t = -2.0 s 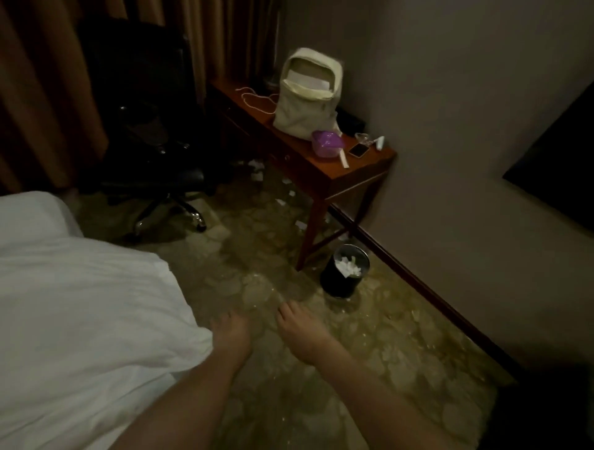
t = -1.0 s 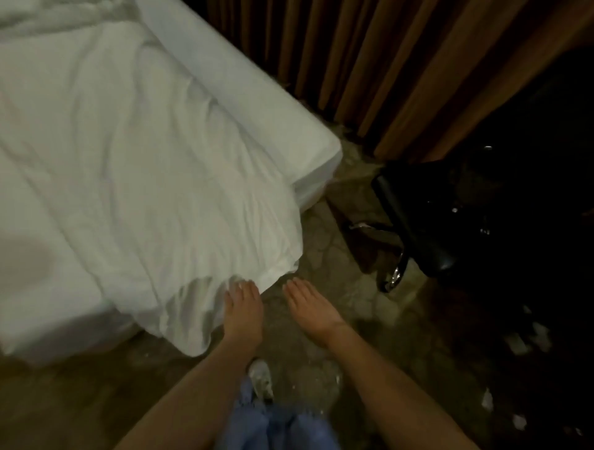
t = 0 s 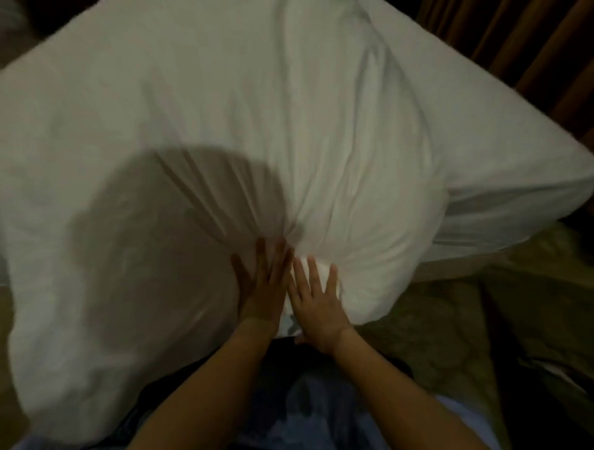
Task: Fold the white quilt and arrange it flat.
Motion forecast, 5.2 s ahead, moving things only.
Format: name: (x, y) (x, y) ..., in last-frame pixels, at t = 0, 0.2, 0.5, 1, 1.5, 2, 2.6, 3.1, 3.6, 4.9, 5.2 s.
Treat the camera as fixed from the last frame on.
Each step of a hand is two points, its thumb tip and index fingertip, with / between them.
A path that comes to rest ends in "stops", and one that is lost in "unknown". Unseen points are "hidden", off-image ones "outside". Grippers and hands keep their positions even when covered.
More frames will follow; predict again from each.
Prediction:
white quilt: (241, 158) (249, 169) (253, 157) (235, 57) outside outside outside outside outside outside outside
left hand: (293, 299)/(278, 248) (284, 290)/(287, 251) (279, 287)/(287, 257) (202, 292)/(220, 244) outside outside outside outside outside outside outside
right hand: (295, 335)/(291, 268) (301, 310)/(293, 275) (314, 283)/(304, 270) (350, 264)/(336, 223) outside outside outside outside outside outside outside

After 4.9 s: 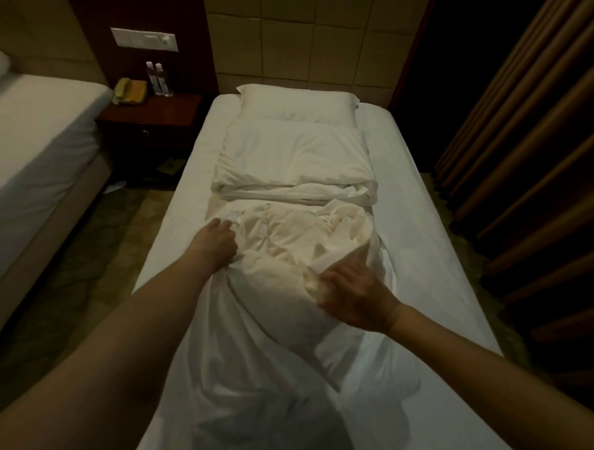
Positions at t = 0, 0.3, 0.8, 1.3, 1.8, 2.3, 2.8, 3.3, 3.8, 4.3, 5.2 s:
white quilt: (292, 255) (288, 253) (278, 222) (288, 230) (289, 234) (284, 224) (287, 215) (284, 221) (286, 209) (293, 210) (293, 214)
left hand: (234, 248)/(228, 245) (214, 241)/(218, 242) (223, 183)/(229, 170) (275, 281)/(272, 279) (258, 234)/(263, 224) (234, 142)/(235, 135) (243, 223)/(244, 218) (249, 237)/(249, 231) (247, 185)/(246, 187) (247, 226)/(242, 217) (241, 212)/(238, 214)
right hand: (314, 300)/(318, 272) (309, 308)/(290, 259) (309, 204)/(303, 195) (304, 251)/(297, 240) (325, 279)/(326, 278) (341, 148)/(346, 146) (307, 209)/(315, 218) (310, 236)/(308, 230) (308, 190)/(318, 194) (334, 213)/(344, 215) (358, 213)/(360, 218)

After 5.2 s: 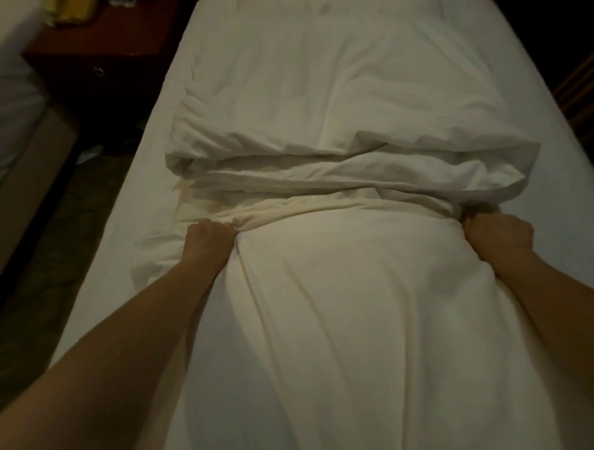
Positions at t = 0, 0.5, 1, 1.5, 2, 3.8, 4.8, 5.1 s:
white quilt: (334, 227) (341, 242) (339, 261) (333, 278) (330, 278) (350, 267) (339, 289) (341, 321)
left hand: (230, 227)/(225, 228) (278, 308)/(275, 265) (212, 443)/(195, 376) outside outside unknown
right hand: (478, 224)/(478, 232) (400, 311)/(403, 272) outside/(499, 393) outside outside unknown

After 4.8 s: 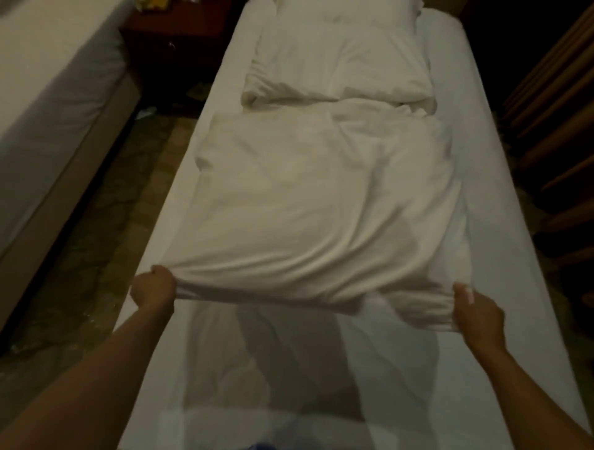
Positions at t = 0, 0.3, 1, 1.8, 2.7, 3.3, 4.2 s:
white quilt: (329, 176) (329, 180) (329, 180) (332, 162) (328, 179) (318, 194) (327, 212)
right hand: (462, 280)/(459, 297) (444, 268)/(462, 268) (324, 165)/(322, 143) (352, 166)/(365, 174) (370, 172)/(374, 160) (378, 197)/(387, 183) (398, 293)/(414, 275)

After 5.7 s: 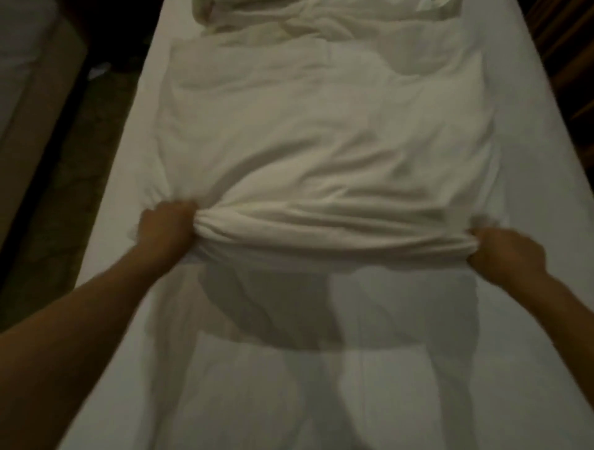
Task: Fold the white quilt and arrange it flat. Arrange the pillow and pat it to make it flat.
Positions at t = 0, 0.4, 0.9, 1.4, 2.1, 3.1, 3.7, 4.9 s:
white quilt: (325, 130) (322, 144) (328, 145) (324, 156) (331, 155) (347, 105) stops
left hand: (183, 220)/(186, 216) (309, 264)/(288, 200) (333, 155)/(314, 117) (339, 112)/(322, 75) (300, 108)/(280, 90) (17, 289)/(9, 254) outside outside
right hand: (468, 245)/(464, 228) (363, 250)/(375, 191) (375, 141)/(387, 105) (330, 97)/(329, 69) (373, 101)/(389, 80) (94, 327)/(107, 275) outside outside

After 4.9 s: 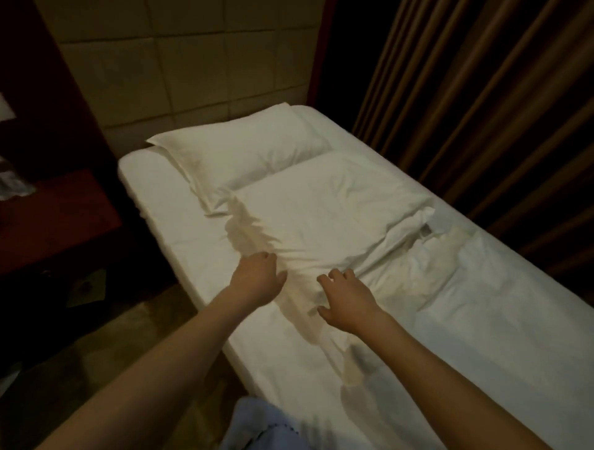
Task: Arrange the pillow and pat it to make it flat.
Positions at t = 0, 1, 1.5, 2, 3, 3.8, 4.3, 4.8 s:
white quilt: (408, 269) (353, 241) (333, 259) (346, 258) (397, 282) (441, 325) (440, 331) (453, 346)
left hand: (285, 269)/(272, 258) (296, 181)/(279, 166) (283, 200)/(271, 188) (295, 178)/(293, 178) (395, 233)/(392, 229) (505, 407)/(492, 388) (555, 441)/(540, 414) outside
right hand: (315, 303)/(319, 276) (309, 173)/(293, 162) (299, 188)/(293, 180) (315, 183)/(316, 181) (429, 207)/(422, 203) (556, 341)/(540, 329) (586, 376)/(569, 362) outside

